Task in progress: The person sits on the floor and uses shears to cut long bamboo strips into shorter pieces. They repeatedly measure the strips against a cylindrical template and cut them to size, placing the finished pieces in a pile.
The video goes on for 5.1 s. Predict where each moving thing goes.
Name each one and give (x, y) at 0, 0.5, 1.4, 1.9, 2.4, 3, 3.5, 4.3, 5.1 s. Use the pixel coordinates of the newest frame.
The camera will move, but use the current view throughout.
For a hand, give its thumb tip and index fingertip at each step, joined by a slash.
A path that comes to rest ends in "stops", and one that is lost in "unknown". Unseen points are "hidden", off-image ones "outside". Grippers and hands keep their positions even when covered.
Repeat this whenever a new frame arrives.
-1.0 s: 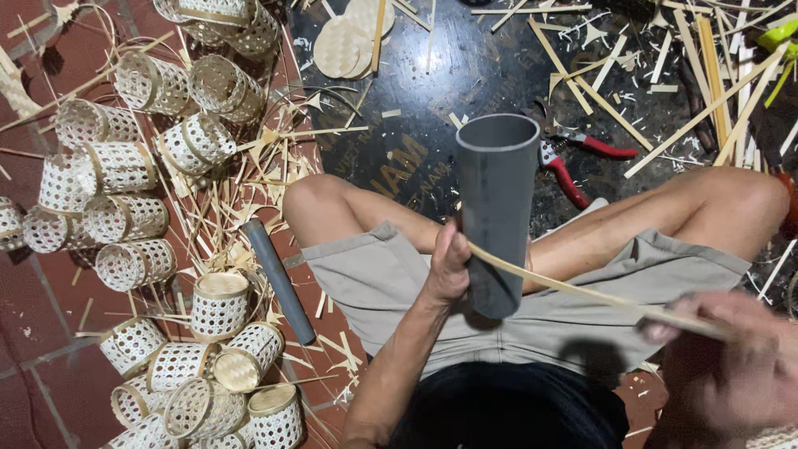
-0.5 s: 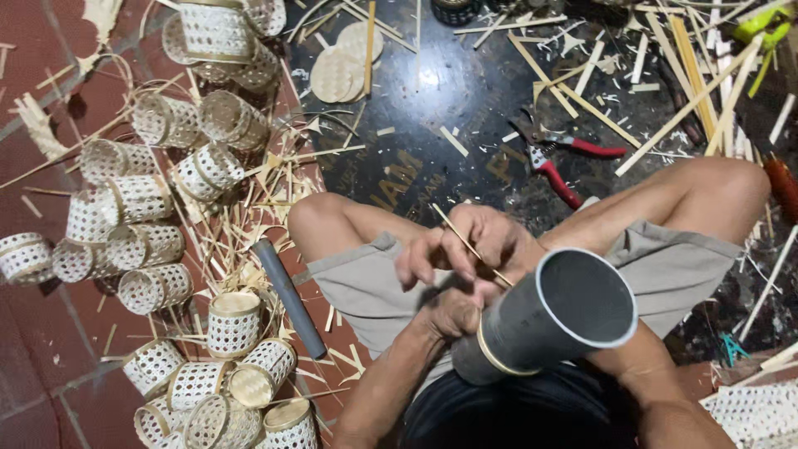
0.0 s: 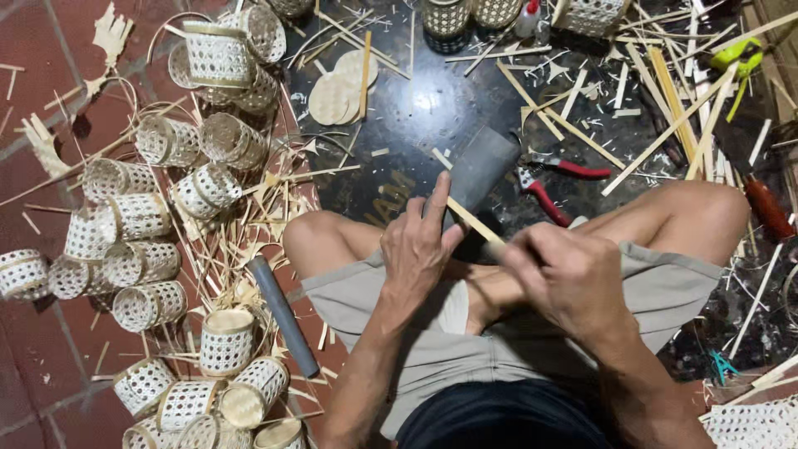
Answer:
wide gray plastic pipe: (476, 177) (476, 177) (467, 228) (280, 287) (276, 296) stops
thin flexible bamboo strip: (474, 222) (474, 222) (456, 233) (475, 217) (483, 268) (398, 250) (393, 264) (384, 265) (434, 250)
bunch of long bamboo strips: (680, 110) (680, 110) (680, 110) (680, 110) (680, 110) (680, 110) (680, 110) (680, 110) (671, 84)
left hand: (464, 227)/(441, 172) (465, 237)/(433, 183) (436, 233)/(466, 227) (287, 282)/(273, 281) (321, 245)/(323, 233) (357, 244)/(359, 252) (369, 241)/(375, 236) (370, 267)/(372, 271) (428, 247)/(433, 240)
right hand: (512, 250)/(526, 241) (523, 250)/(526, 245) (467, 228)/(465, 180) (491, 175)/(487, 156) (454, 230)/(446, 239) (728, 198)/(735, 182) (637, 328)/(646, 313) (732, 217)/(733, 211) (654, 124)/(669, 120)

